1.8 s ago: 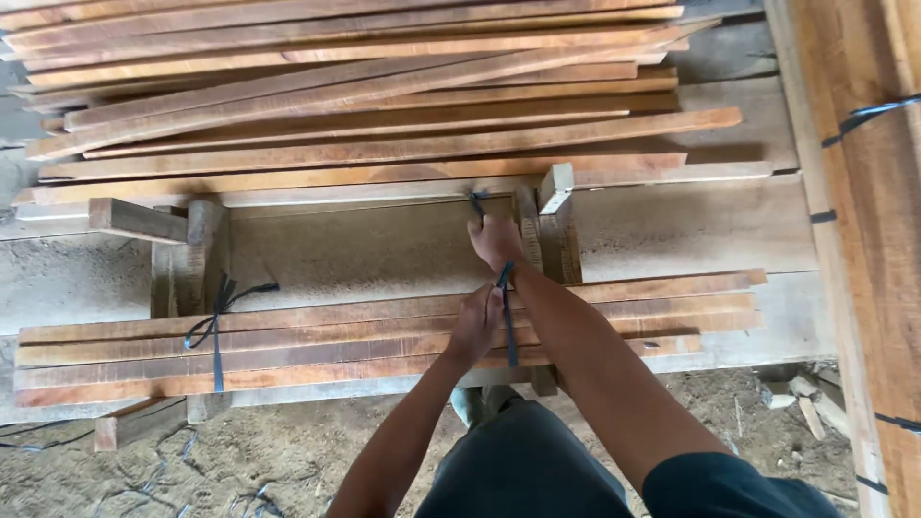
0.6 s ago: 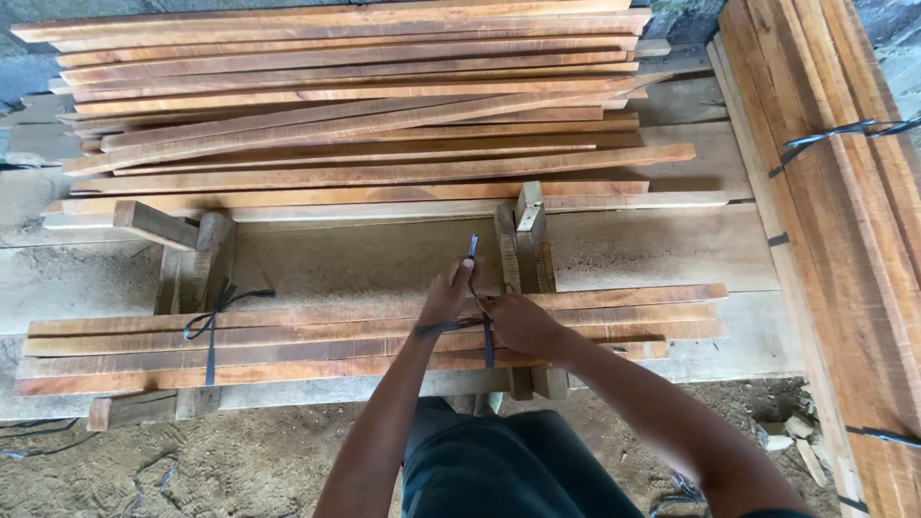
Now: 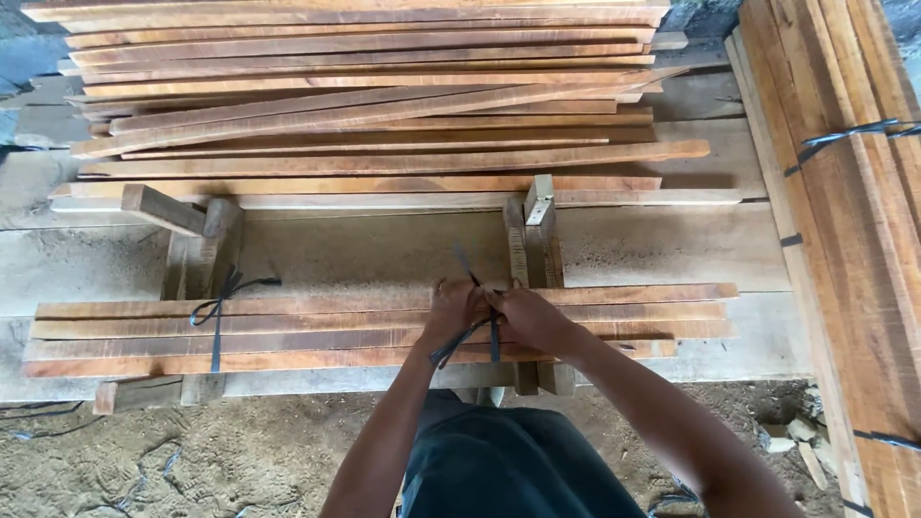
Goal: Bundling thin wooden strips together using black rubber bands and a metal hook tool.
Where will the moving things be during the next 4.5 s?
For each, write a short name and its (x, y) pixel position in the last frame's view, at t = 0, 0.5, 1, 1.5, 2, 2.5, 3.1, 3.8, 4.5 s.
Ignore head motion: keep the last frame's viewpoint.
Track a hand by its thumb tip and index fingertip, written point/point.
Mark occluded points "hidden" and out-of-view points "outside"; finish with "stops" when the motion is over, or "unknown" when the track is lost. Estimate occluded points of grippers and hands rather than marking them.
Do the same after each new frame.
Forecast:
black rubber band: (488, 314) (486, 312) (499, 280) (493, 287) (493, 292) (494, 295) (494, 302) (492, 297) (490, 294)
right hand: (499, 326)/(484, 288) (497, 326)/(487, 300) (530, 275)/(523, 274) (479, 253)/(476, 259) (495, 290)/(505, 279) (499, 295)/(494, 282) (496, 298)/(493, 289) (493, 287)/(495, 284) (491, 282)/(490, 286)

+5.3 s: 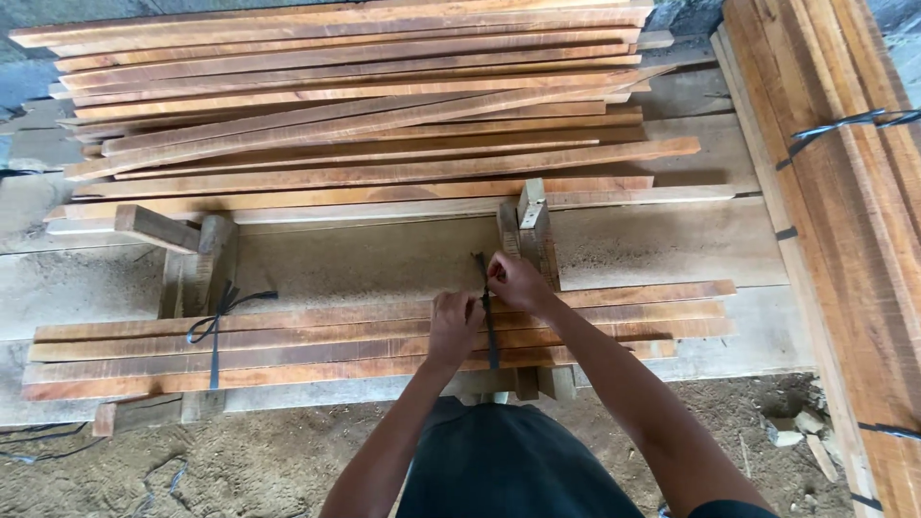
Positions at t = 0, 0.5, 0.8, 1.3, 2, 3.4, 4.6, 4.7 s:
bundle of wooden strips: (383, 340) (383, 340) (383, 340) (383, 340) (383, 340) (370, 344) (381, 318) (377, 314)
left hand: (477, 302)/(476, 312) (484, 306)/(479, 321) (482, 308)/(478, 327) (489, 311)/(490, 319) (488, 307)/(475, 326) (280, 363)/(264, 321) (272, 338)/(290, 294) (267, 334)/(289, 288)
right hand: (488, 278)/(490, 275) (488, 276)/(490, 272) (483, 276)/(489, 271) (481, 263)/(475, 265) (480, 257)/(483, 265) (458, 373)/(478, 325) (515, 334)/(490, 297) (514, 324)/(488, 294)

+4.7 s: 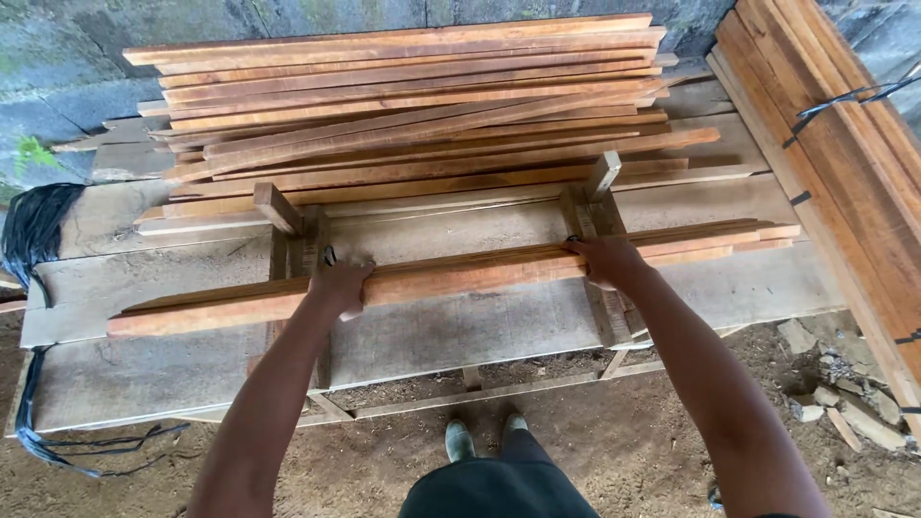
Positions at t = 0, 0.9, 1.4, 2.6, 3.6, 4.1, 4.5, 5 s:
bundle of wooden strips: (463, 276) (466, 248) (466, 245) (470, 245) (465, 252) (464, 255) (475, 250) (479, 248)
black rubber band: (573, 240) (577, 260) (592, 225) (589, 231) (591, 243) (592, 271) (598, 268) (599, 266)
left hand: (355, 307)/(373, 264) (349, 279)/(344, 243) (427, 265)/(421, 232) (442, 263)/(442, 233) (502, 264)/(489, 233) (589, 251)/(582, 220) stops
right hand: (593, 268)/(564, 247) (576, 253)/(583, 203) (507, 252)/(508, 225) (506, 251)/(505, 222) (666, 244)/(671, 218) (661, 236)/(662, 213) (708, 242)/(697, 189) (704, 234)/(705, 193)

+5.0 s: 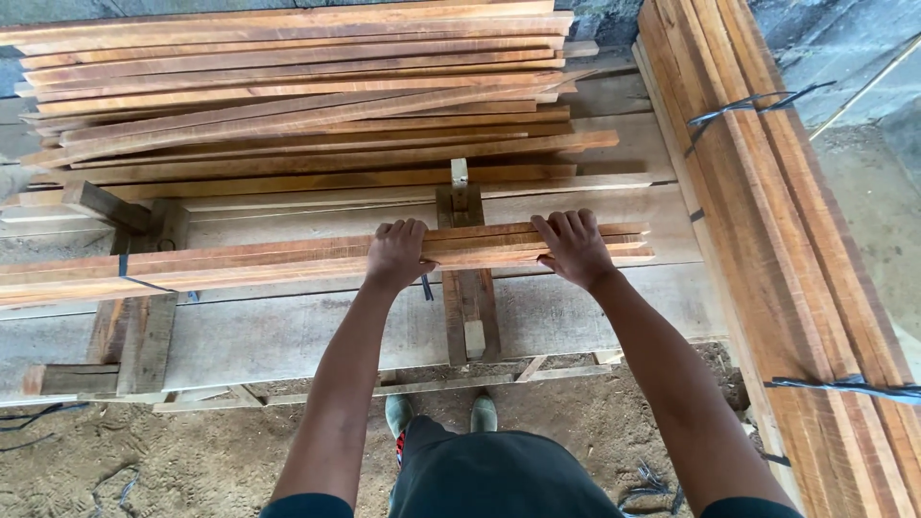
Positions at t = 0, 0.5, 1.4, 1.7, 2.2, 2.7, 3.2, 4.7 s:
bundle of wooden strips: (281, 260) (282, 263) (278, 262) (279, 264) (289, 259) (294, 257) (290, 259) (261, 264)
black rubber band: (426, 286) (426, 289) (426, 288) (421, 289) (421, 253) (416, 249) (410, 250) (318, 263)
left hand: (428, 266)/(420, 234) (425, 271)/(420, 237) (426, 268)/(421, 238) (422, 265)/(423, 227) (249, 279)/(238, 241) (256, 278)/(239, 243) (254, 279)/(238, 248) (72, 293)/(48, 254)
right hand: (547, 261)/(536, 218) (530, 261)/(528, 216) (488, 269)/(495, 229) (455, 266)/(471, 230) (456, 267)/(472, 222) (337, 275)/(351, 239) (336, 271)/(351, 242) (227, 282)/(228, 249)

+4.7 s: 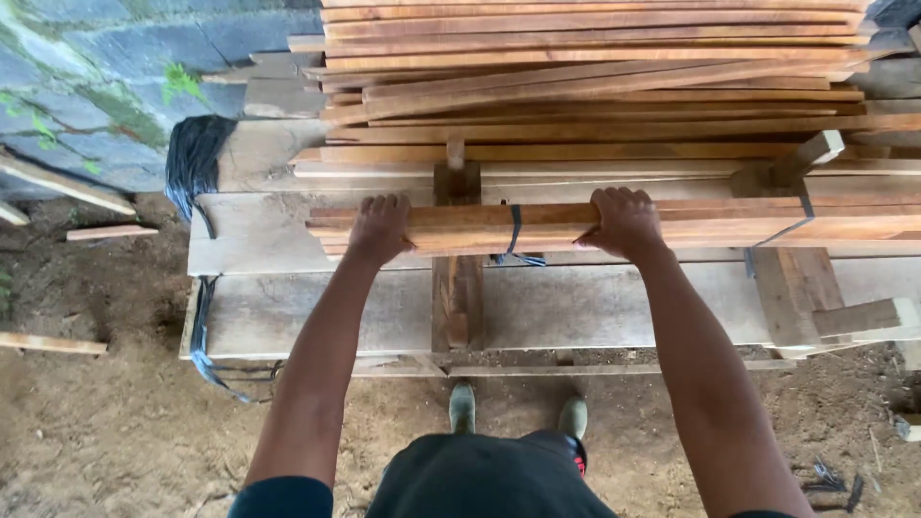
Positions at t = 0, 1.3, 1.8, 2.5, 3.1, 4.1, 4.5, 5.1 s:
bundle of wooden strips: (662, 224) (650, 231) (632, 236) (629, 235) (626, 235) (623, 235) (639, 236) (647, 231)
black rubber band: (794, 223) (785, 228) (751, 234) (742, 231) (737, 233) (742, 232) (782, 232) (809, 228)
left hand: (408, 248)/(403, 207) (404, 248)/(397, 215) (316, 209)/(328, 207) (284, 233)/(308, 228) (297, 222)/(320, 221) (342, 210)/(340, 220) (450, 230)/(426, 223) (522, 252)/(515, 214)
right hand: (583, 243)/(600, 209) (558, 248)/(583, 218) (425, 251)/(437, 214) (388, 257)/(385, 219) (382, 252)/(389, 222) (399, 251)/(396, 223) (501, 253)/(504, 228) (659, 250)/(671, 219)

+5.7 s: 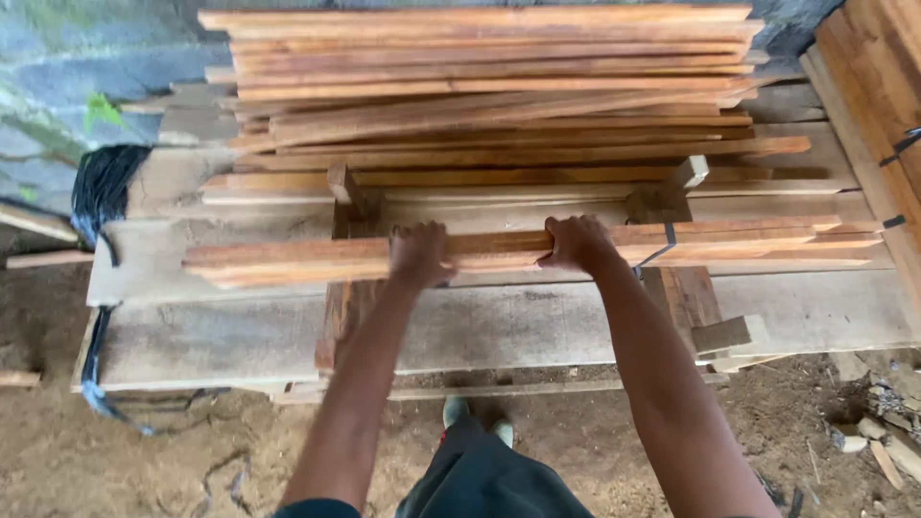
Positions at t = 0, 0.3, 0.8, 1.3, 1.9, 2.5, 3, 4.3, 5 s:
bundle of wooden strips: (530, 250) (528, 254) (521, 258) (526, 256) (532, 275) (535, 249) (530, 249) (538, 233) (534, 212)
black rubber band: (666, 245) (667, 246) (663, 243) (668, 240) (673, 262) (650, 232) (643, 232) (685, 223) (663, 196)
left hand: (450, 269)/(439, 244) (469, 265)/(463, 244) (466, 267)/(459, 247) (470, 275)/(458, 246) (469, 290)/(457, 263) (472, 269)/(461, 220) (476, 296)/(459, 229) (431, 265)/(448, 228) (502, 232)/(500, 200)
right hand: (538, 267)/(553, 241) (541, 271)/(557, 245) (566, 270)/(572, 243) (588, 270)/(605, 244) (590, 290)/(607, 263) (583, 254)/(596, 211) (578, 293)/(591, 222) (623, 253)/(598, 219) (543, 217)/(548, 205)

